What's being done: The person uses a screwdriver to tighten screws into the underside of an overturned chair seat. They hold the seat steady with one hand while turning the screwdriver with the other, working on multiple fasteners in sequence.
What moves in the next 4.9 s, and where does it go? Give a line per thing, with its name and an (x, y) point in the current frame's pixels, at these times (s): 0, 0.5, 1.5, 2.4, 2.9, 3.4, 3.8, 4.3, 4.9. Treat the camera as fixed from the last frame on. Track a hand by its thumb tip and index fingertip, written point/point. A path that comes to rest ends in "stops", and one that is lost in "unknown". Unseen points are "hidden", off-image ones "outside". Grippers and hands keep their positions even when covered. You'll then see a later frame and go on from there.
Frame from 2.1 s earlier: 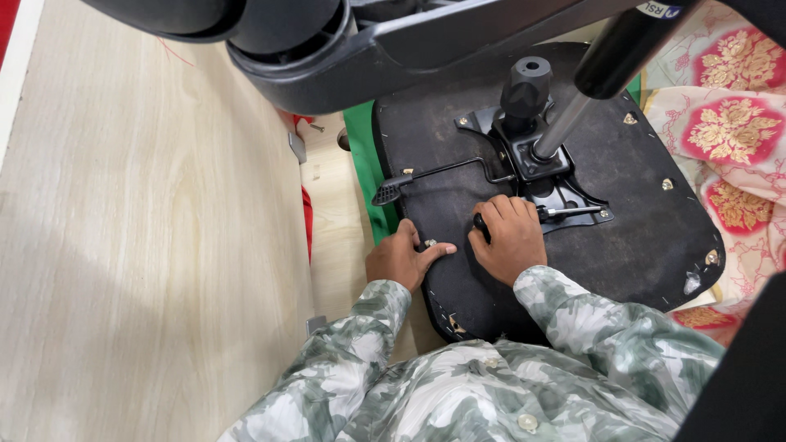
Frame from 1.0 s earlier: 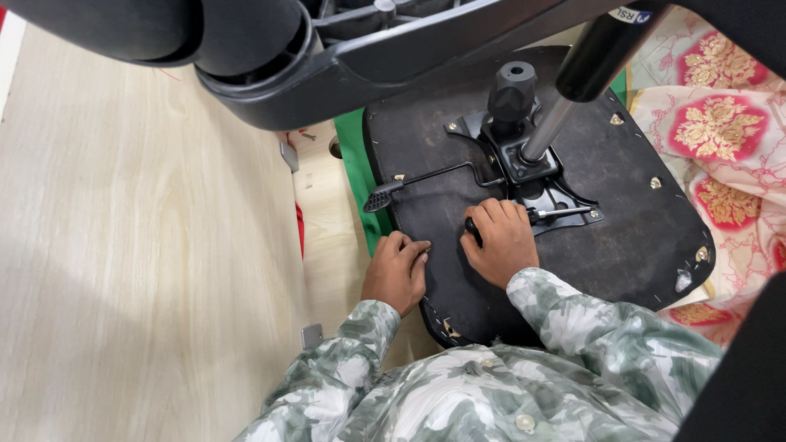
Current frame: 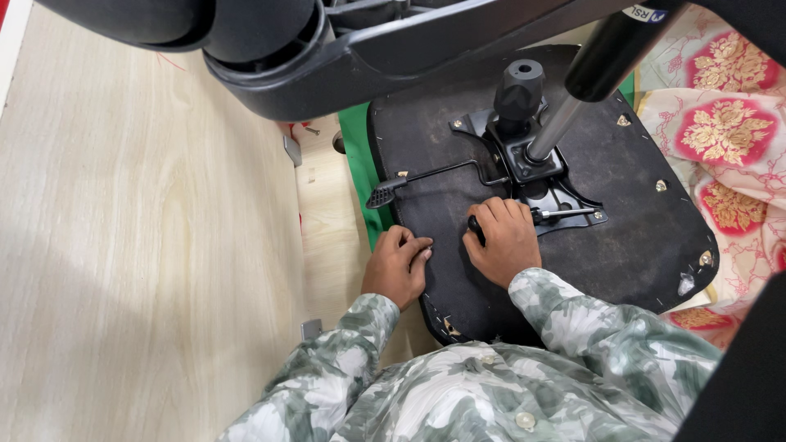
left hand: (428, 253)/(431, 243) (450, 241)/(415, 233) (450, 236)/(427, 235) (448, 241)/(420, 243) (425, 257)/(433, 240) (453, 235)/(419, 238) (418, 253)/(429, 243) (431, 248)/(418, 247) (426, 250)/(422, 247)

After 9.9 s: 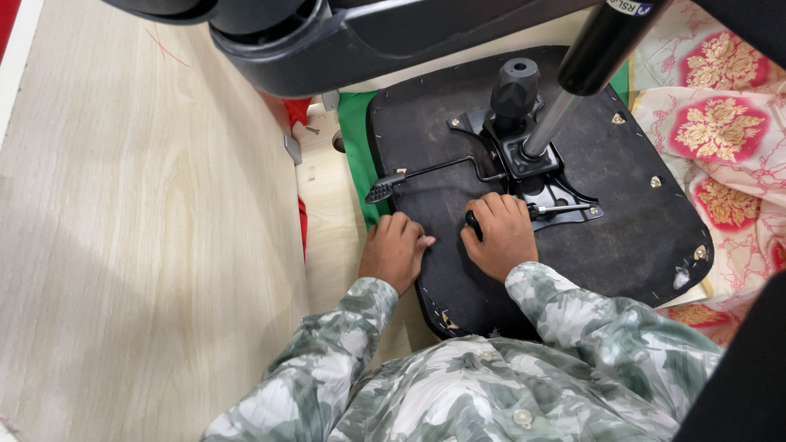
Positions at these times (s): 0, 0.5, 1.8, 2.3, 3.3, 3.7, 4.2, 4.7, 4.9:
left hand: (433, 241)/(419, 237) (424, 253)/(425, 239) (428, 244)/(426, 238) (428, 257)/(432, 242) (430, 243)/(423, 240) (428, 247)/(426, 236) (422, 239)/(412, 245) (423, 249)/(419, 242) (427, 245)/(416, 245)

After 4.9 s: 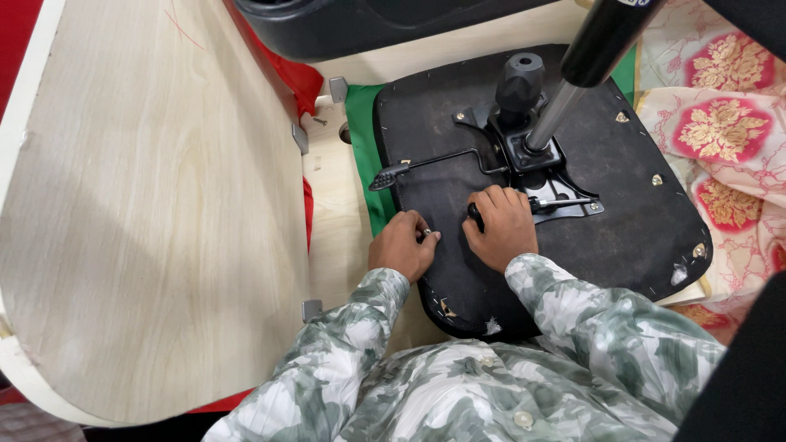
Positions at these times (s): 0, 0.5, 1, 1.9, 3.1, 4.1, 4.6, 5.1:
black-handled screwdriver: (532, 205) (535, 203) (536, 204) (538, 204) (537, 211) (558, 230) (561, 191) (544, 191)
long silver screw: (426, 232) (428, 230) (429, 229) (431, 227) (464, 218) (491, 201) stops
left hand: (435, 235)/(423, 235) (428, 231)/(430, 225) (446, 222)/(433, 225) (452, 226)/(433, 217) (456, 219)/(453, 211) (485, 265)/(474, 227) (510, 229)/(509, 224) (504, 228)/(505, 227)
right hand: (469, 219)/(472, 205) (472, 217)/(476, 204) (474, 218)/(477, 205) (474, 218)/(477, 205) (478, 233)/(480, 216) (497, 248)/(499, 227) (586, 146)/(581, 146) (562, 157)/(553, 163)

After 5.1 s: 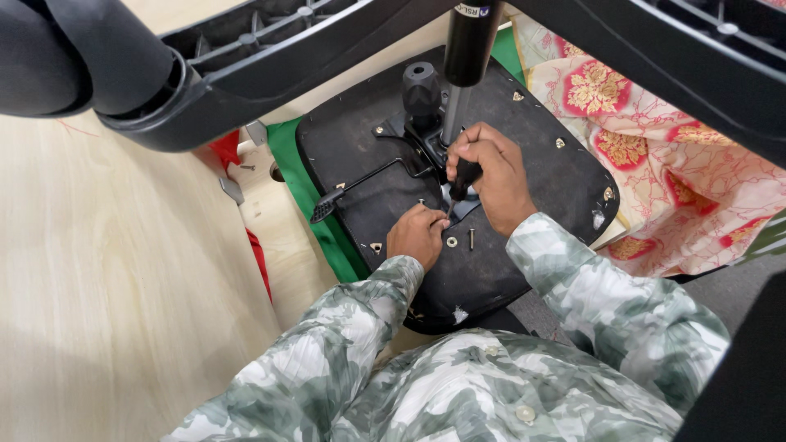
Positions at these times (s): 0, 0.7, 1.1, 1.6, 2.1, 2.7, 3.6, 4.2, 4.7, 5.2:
right hand: (467, 148)/(461, 155) (461, 125)/(450, 133) (470, 120)/(457, 136) (475, 109)/(456, 133) (465, 138)/(451, 136) (477, 126)/(459, 139) (467, 141)/(447, 139) (475, 123)/(456, 138) (459, 156)/(437, 159) (463, 136)/(446, 147)

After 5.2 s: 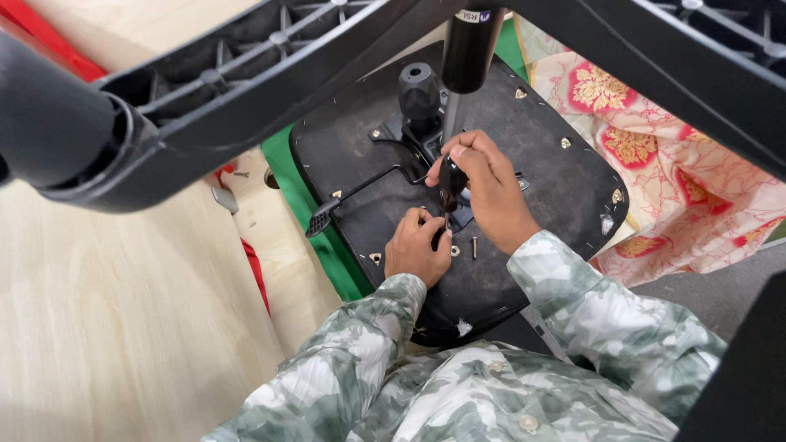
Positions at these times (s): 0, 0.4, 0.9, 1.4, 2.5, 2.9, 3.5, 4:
right hand: (462, 150)/(445, 160) (457, 143)/(442, 169) (456, 154)/(440, 158) (479, 146)/(459, 155) (465, 140)/(449, 157) (453, 155)/(442, 163) (449, 160)/(456, 161) (464, 162)/(442, 173)

